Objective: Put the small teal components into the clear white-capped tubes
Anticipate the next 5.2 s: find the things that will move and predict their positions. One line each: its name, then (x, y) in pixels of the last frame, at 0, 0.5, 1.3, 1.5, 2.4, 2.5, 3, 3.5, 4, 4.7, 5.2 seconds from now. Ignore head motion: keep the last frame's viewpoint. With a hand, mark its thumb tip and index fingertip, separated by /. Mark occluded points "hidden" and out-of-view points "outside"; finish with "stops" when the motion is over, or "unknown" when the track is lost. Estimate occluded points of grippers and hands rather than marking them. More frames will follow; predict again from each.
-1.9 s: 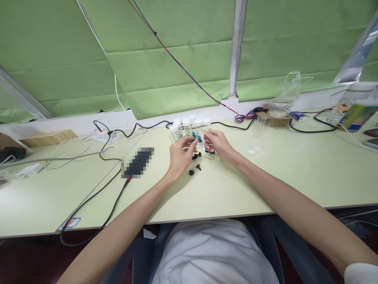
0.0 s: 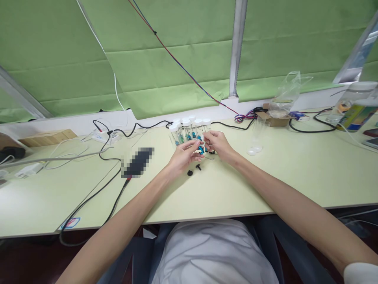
small teal component with metal stem: (201, 149) (200, 148) (198, 149) (197, 148) (196, 147) (195, 146) (191, 142) (192, 143) (193, 143) stops
small white cap: (202, 142) (201, 141) (204, 138) (203, 143) (220, 136) stops
left hand: (203, 141)/(203, 143) (204, 142)/(202, 145) (202, 139)/(201, 144) (201, 139)/(200, 143) (200, 138)/(198, 143) (199, 137)/(197, 142) (194, 133)/(193, 138) (194, 134)/(194, 138) (195, 134)/(194, 138) (196, 135)/(195, 140) (198, 137)/(197, 142)
right hand: (201, 133)/(207, 140) (200, 132)/(205, 140) (204, 132)/(207, 142) (206, 143)/(210, 149) (218, 152)/(215, 151) (218, 153)/(215, 152) (210, 147)/(208, 149) (204, 154)/(199, 157) (199, 154)/(196, 152) (198, 153)/(197, 155) (199, 151)/(198, 153)

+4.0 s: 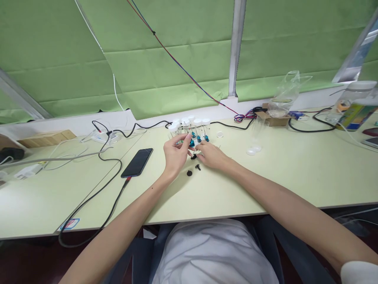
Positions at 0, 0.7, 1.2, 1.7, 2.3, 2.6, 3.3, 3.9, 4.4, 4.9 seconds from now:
left hand: (194, 134)/(193, 138) (195, 135)/(194, 140) (197, 137)/(196, 142) (199, 140)/(199, 144) (197, 138)/(197, 144) (197, 138)/(197, 144) (198, 138)/(198, 144) (198, 138)/(198, 145) (197, 141)/(197, 145) (198, 141)/(197, 145)
right hand: (199, 154)/(196, 152) (198, 153)/(197, 155) (198, 151)/(197, 153) (199, 139)/(199, 143) stops

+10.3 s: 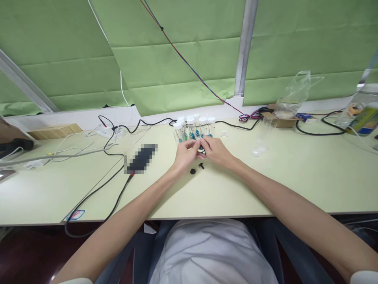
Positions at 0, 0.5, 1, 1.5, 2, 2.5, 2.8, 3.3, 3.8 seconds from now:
left hand: (205, 139)/(205, 146) (205, 139)/(205, 147) (205, 139)/(206, 147) (205, 141)/(203, 150) (204, 145)/(204, 149) stops

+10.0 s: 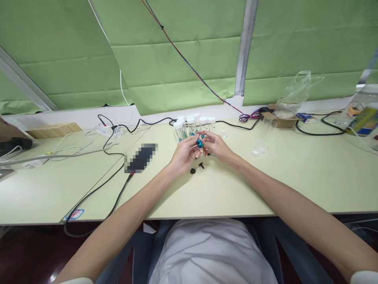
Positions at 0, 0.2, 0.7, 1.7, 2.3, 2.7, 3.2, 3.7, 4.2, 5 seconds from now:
thin bent metal rod: (203, 139) (202, 139) (202, 140) (203, 137) (200, 138) (197, 138) (192, 146) (191, 147) (191, 144) (201, 137)
right hand: (200, 144)/(197, 133) (203, 150)/(194, 137) (204, 151)/(195, 139) (201, 142)/(203, 136) (202, 136)/(204, 139) (200, 137)/(204, 142) (196, 141)/(203, 146) (194, 142)/(197, 148) (194, 144)/(190, 150) (203, 133)/(205, 141)

